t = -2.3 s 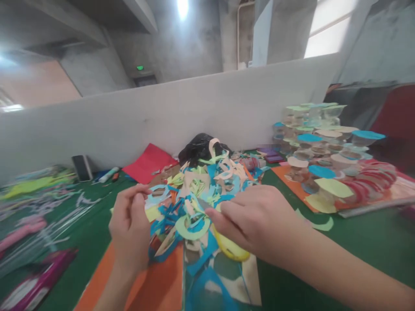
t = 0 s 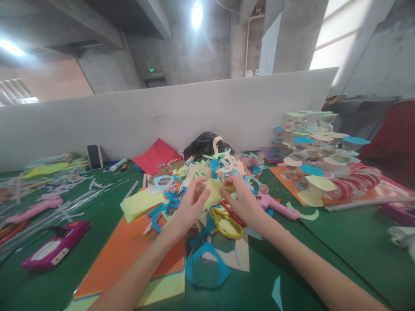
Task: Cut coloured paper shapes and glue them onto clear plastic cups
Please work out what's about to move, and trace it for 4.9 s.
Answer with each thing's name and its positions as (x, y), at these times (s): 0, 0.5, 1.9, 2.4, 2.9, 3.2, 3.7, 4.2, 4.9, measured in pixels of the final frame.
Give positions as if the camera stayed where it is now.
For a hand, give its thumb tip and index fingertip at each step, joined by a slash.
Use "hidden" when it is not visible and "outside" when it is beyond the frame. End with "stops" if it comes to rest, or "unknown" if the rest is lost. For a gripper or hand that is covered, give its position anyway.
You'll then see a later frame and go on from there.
left hand: (208, 188)/(208, 181) (209, 188)/(207, 189) (209, 191)/(208, 183) (212, 191)/(213, 186) (211, 198)/(210, 191) (212, 196)/(208, 192) (218, 196)/(213, 192) (215, 196)/(212, 190) (212, 196)/(210, 189)
right hand: (223, 189)/(224, 188) (236, 184)/(229, 173) (224, 199)/(217, 200) (229, 196)/(216, 198) (225, 199)/(215, 200) (224, 200)/(215, 202) (219, 193)/(220, 199) (218, 191)/(220, 193) (219, 196)/(217, 200)

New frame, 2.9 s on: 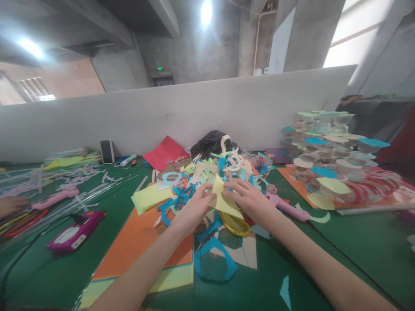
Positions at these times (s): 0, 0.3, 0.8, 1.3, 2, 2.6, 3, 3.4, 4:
yellow paper piece: (222, 196) (221, 196) (222, 189) (222, 187) (220, 189) (223, 190) (225, 193) (229, 197) (232, 194)
left hand: (218, 194)/(217, 188) (220, 192)/(216, 189) (226, 193)/(221, 189) (223, 192)/(220, 187) (220, 192)/(217, 186) (219, 189)/(222, 189) (223, 193)/(223, 194) (226, 197)/(226, 193) (230, 197)/(226, 205)
right hand: (233, 196)/(223, 197) (232, 197)/(222, 198) (227, 190)/(228, 196) (226, 188)/(228, 190) (227, 193)/(225, 197) (225, 192)/(228, 187) (225, 191)/(228, 196) (228, 183)/(235, 194) (232, 179)/(238, 190)

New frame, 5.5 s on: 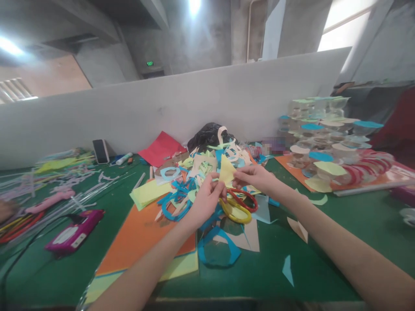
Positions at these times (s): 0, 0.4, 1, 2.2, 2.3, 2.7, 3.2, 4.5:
yellow paper piece: (226, 172) (221, 172) (204, 166) (191, 163) (191, 163) (193, 162) (198, 160) (200, 159)
scissors with yellow and red handles: (237, 203) (237, 203) (233, 194) (243, 186) (242, 187) (237, 193) stops
left hand: (225, 180)/(225, 181) (218, 177)/(220, 182) (204, 172)/(204, 181) (192, 167)/(195, 173) (192, 166)/(194, 170) (195, 167)/(193, 173) (199, 167)/(201, 175) (207, 170)/(202, 185)
right hand: (232, 173)/(232, 182) (228, 181)/(232, 189) (240, 194)/(235, 190) (227, 186)/(239, 186) (226, 189)/(238, 189) (221, 199)/(233, 199) (220, 195)/(233, 199) (222, 197)/(236, 200)

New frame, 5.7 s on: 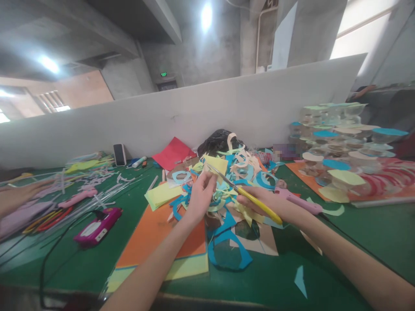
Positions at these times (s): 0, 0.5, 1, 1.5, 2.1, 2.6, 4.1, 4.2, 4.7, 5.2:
yellow paper piece: (217, 166) (217, 167) (216, 168) (217, 170) (219, 172) (221, 173) (218, 174) (217, 173) (208, 175) (209, 170)
left hand: (217, 175)/(216, 184) (219, 177)/(219, 185) (217, 175)/(214, 185) (220, 177)/(216, 187) (218, 176)/(215, 185) (220, 178)/(218, 188) (215, 176)/(212, 185) (215, 176)/(212, 185) (210, 174)/(208, 184) (211, 174)/(196, 159)
right hand: (232, 200)/(246, 204) (232, 199)/(243, 204) (232, 200)/(247, 205) (232, 202)/(245, 206) (230, 198)/(246, 207) (230, 200)/(243, 208) (228, 200)/(247, 210) (227, 200)/(246, 211) (229, 190)/(253, 211) (243, 185)/(255, 195)

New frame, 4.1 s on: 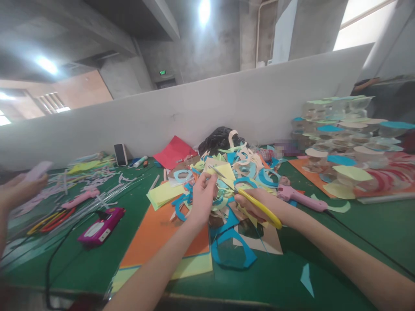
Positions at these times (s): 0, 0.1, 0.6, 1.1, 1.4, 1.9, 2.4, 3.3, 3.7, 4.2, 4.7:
yellow paper piece: (220, 172) (219, 172) (209, 173) (210, 168) (221, 180) (230, 188) (238, 180) (236, 179) (234, 179) (231, 179) (235, 176)
scissors with yellow and red handles: (248, 196) (247, 196) (246, 190) (258, 190) (254, 197) (249, 200) (257, 207) stops
left hand: (217, 174)/(214, 184) (217, 174)/(214, 184) (212, 172)/(210, 183) (213, 172)/(197, 157) (235, 187)/(229, 182) (234, 187)/(235, 191) (233, 182)/(234, 184) (235, 180)/(233, 183) (236, 181)/(231, 187) (227, 176)/(228, 184) (227, 177)/(226, 174)
right hand: (231, 199)/(250, 208) (230, 199)/(249, 209) (232, 189)/(256, 209) (246, 183)/(258, 193) (250, 188)/(262, 194) (248, 196)/(257, 195) (243, 187)/(246, 185) (240, 185)/(245, 185) (233, 198)/(239, 185) (235, 190)/(236, 184) (244, 176)/(239, 177)

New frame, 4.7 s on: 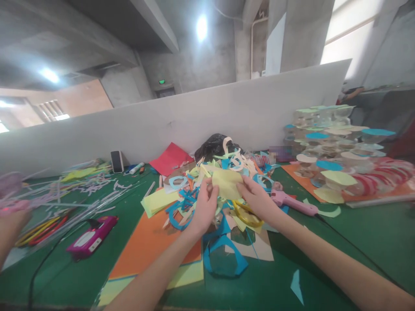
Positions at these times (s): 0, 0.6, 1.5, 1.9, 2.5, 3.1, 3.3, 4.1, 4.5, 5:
yellow paper piece: (228, 183) (233, 189) (234, 208) stops
pink hot glue gun: (289, 200) (289, 200) (282, 197) (280, 197) (279, 192) (274, 165) (274, 165) (260, 172) stops
left hand: (220, 184)/(219, 181) (225, 186)/(223, 183) (189, 176)/(190, 176) (221, 188)/(219, 188) (219, 187)/(212, 176) stops
right hand: (236, 183)/(232, 184) (237, 179)/(234, 184) (267, 185)/(270, 178) (282, 206)/(285, 201) (286, 197)/(288, 193) (259, 173)/(275, 186) (258, 173)/(269, 185) (251, 185)/(268, 196) stops

